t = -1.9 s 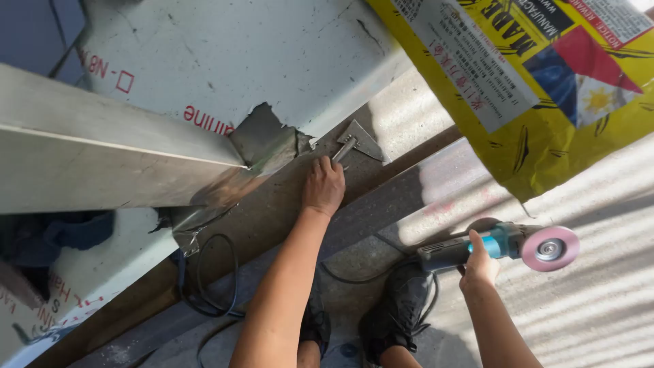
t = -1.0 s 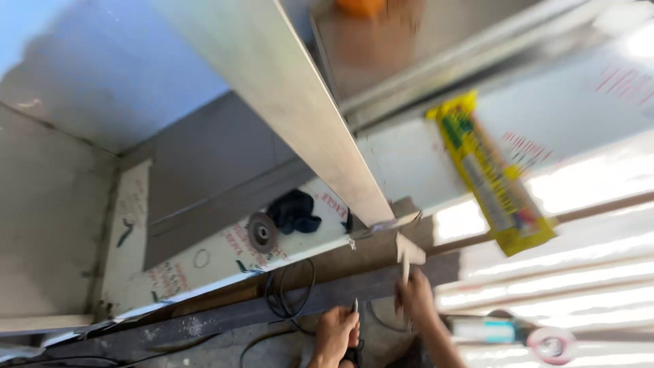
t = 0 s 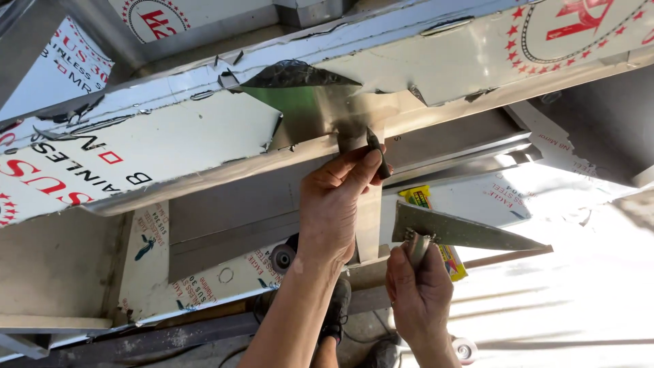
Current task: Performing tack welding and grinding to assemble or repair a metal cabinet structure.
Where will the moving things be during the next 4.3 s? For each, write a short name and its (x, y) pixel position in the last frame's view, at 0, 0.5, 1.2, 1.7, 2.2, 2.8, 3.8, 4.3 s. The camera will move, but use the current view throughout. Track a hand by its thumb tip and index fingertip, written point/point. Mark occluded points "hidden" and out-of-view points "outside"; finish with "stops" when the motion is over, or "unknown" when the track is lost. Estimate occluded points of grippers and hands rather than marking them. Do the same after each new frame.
pointed steel hammer: (434, 231) (432, 235) (433, 237) (467, 245) (448, 235) (424, 222) (438, 207) (428, 253)
small steel punch: (377, 152) (386, 154) (390, 156) (391, 158) (384, 157) (383, 153) (384, 145) (347, 202)
left hand: (376, 158)/(383, 154) (377, 159)/(386, 160) (375, 154)/(391, 153) (378, 157)/(387, 157) (368, 155)/(378, 150) (368, 153)/(375, 150) (372, 147)/(382, 148) (337, 192)/(342, 187)
right hand: (398, 255)/(398, 258) (391, 242)/(396, 234) (398, 225)/(391, 227) (424, 240)/(419, 240) (408, 231)/(404, 233) (394, 215)/(400, 206) (400, 208)/(404, 206) (397, 262)/(398, 271)

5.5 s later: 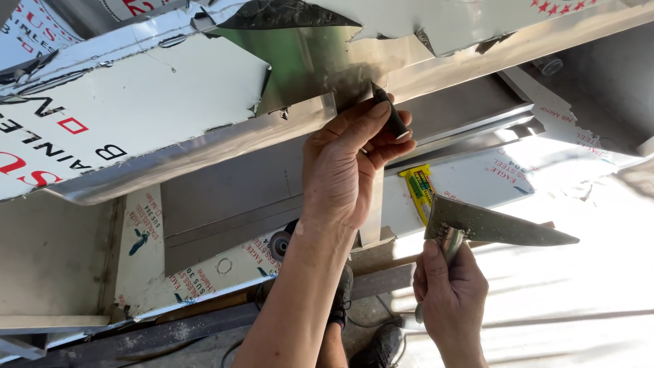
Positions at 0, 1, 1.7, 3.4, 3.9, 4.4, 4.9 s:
pointed steel hammer: (465, 227) (448, 171) (406, 299) hidden hidden (182, 312) (129, 311)
small steel punch: (389, 110) (389, 118) hidden (131, 365) outside outside outside
left hand: (379, 112)/(390, 107) (371, 123)/(380, 115) (326, 155)/(295, 99) (128, 363)/(127, 350) outside outside outside
right hand: (432, 244)/(424, 254) (402, 181)/(410, 191) (393, 317)/(390, 334) unknown

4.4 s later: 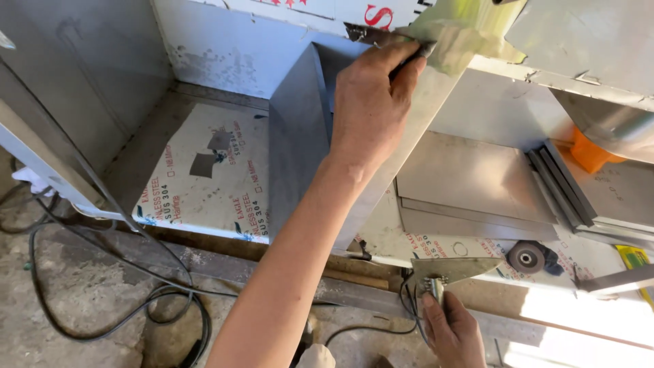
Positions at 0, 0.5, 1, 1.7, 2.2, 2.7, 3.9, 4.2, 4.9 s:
pointed steel hammer: (441, 276) (458, 251) (449, 250) (440, 247) (420, 218) (387, 156) hidden hidden hidden
small steel punch: (421, 53) (433, 65) (435, 71) (411, 71) (404, 88) (398, 99) outside hidden hidden
left hand: (419, 58)/(414, 45) (430, 69)/(434, 61) (433, 74)/(441, 71) (412, 82)/(405, 74) (416, 77)/(404, 98) (419, 84)/(421, 87) outside outside outside
right hand: (426, 298)/(424, 308) (435, 279)/(430, 289) (425, 278)/(420, 287) (416, 278)/(415, 290) (407, 248)/(411, 241) (415, 162)/(429, 143) unknown

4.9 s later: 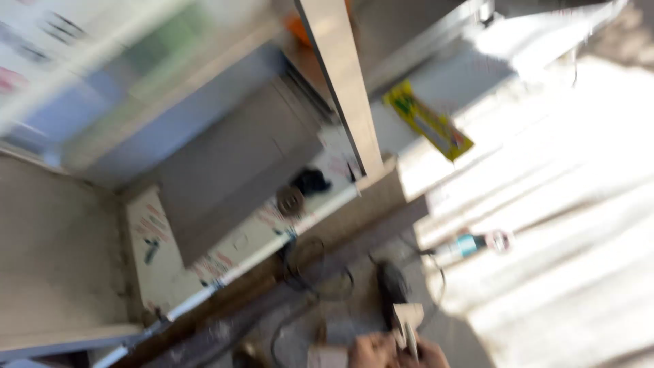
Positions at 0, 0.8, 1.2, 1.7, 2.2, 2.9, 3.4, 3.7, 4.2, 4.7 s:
pointed steel hammer: hidden (357, 256) (325, 264) stops
black welding electrode holder: hidden hidden hidden hidden hidden hidden hidden hidden (289, 287) (366, 254)
looped black power cable: (307, 263) (307, 263) (307, 263) (307, 263) (307, 263) (307, 263) (284, 246) (308, 236) (396, 203) (396, 203)
left hand: (387, 327)/(390, 328) (301, 359)/(302, 362) (300, 349)/(302, 354) (298, 359)/outside (303, 358)/(301, 366) (332, 341)/(327, 346) (270, 263)/(269, 267) (271, 243)/(268, 243) (297, 301)/(298, 310) (375, 318)/(358, 288)

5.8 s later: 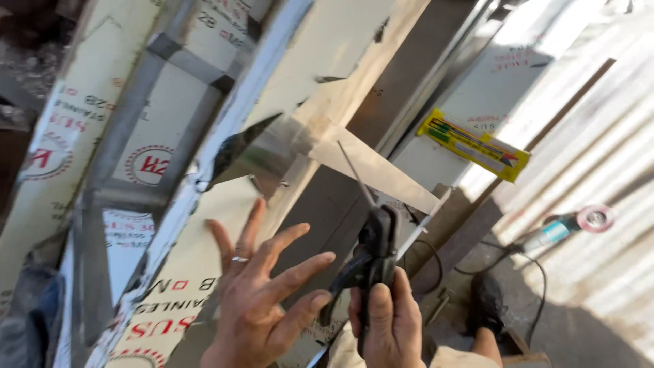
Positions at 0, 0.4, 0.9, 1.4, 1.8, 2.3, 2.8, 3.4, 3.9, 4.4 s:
black welding electrode holder: (376, 256) (499, 251) (534, 261) (446, 239) (444, 219) (420, 242) (381, 241) (375, 239) stops
dark blue rag: (345, 221) (345, 221) (367, 219) (388, 230) (339, 172) (355, 162) (353, 164) (361, 159) stops
left hand: (324, 290)/(325, 256) (367, 242)/(361, 237) (367, 228)/(362, 225) (351, 238)/(354, 212) (336, 195)/(323, 183) (348, 168)/(345, 168) (331, 172)/(337, 161) (328, 176)/(350, 162) stops
right hand: (382, 284)/(365, 274) (507, 263)/(481, 260) (549, 264)/(519, 254) (405, 255)/(415, 244) (450, 224)/(443, 208) (436, 252)/(418, 244) (387, 249)/(374, 234) (385, 249)/(370, 241) (380, 250)/(368, 238) (378, 250)/(364, 241)

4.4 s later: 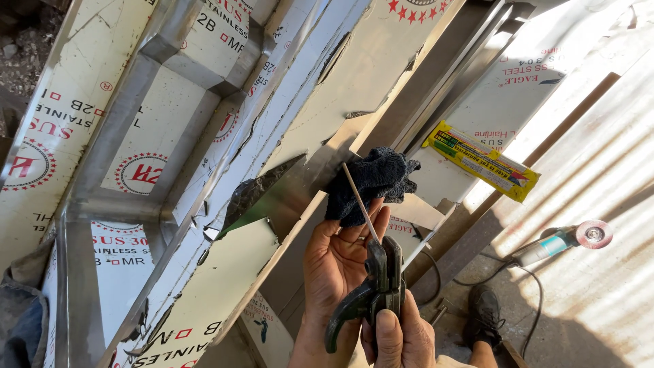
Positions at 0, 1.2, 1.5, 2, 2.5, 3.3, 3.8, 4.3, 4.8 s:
black welding electrode holder: (382, 290) (384, 290) (385, 290) (389, 289) (390, 288) (392, 294) (387, 292) (386, 288) (486, 328)
dark blue rag: (371, 183) (369, 183) (369, 184) (367, 183) (363, 183) (365, 182) (365, 182) (363, 180) (349, 170)
left hand: (331, 216)/(361, 201) (329, 215)/(357, 202) (328, 216)/(357, 203) (328, 217)/(348, 204) (327, 216)/(346, 203) (327, 216)/(346, 203) (326, 216)/(347, 203) (326, 215)/(347, 199) (309, 210)/(334, 190)
right hand: (391, 309)/(373, 288) (394, 309)/(379, 279) (396, 307)/(380, 276) (411, 308)/(380, 284) (410, 306)/(379, 281) (408, 311)/(381, 278) (404, 310)/(380, 278) (402, 307)/(377, 276) (500, 338)/(463, 321)

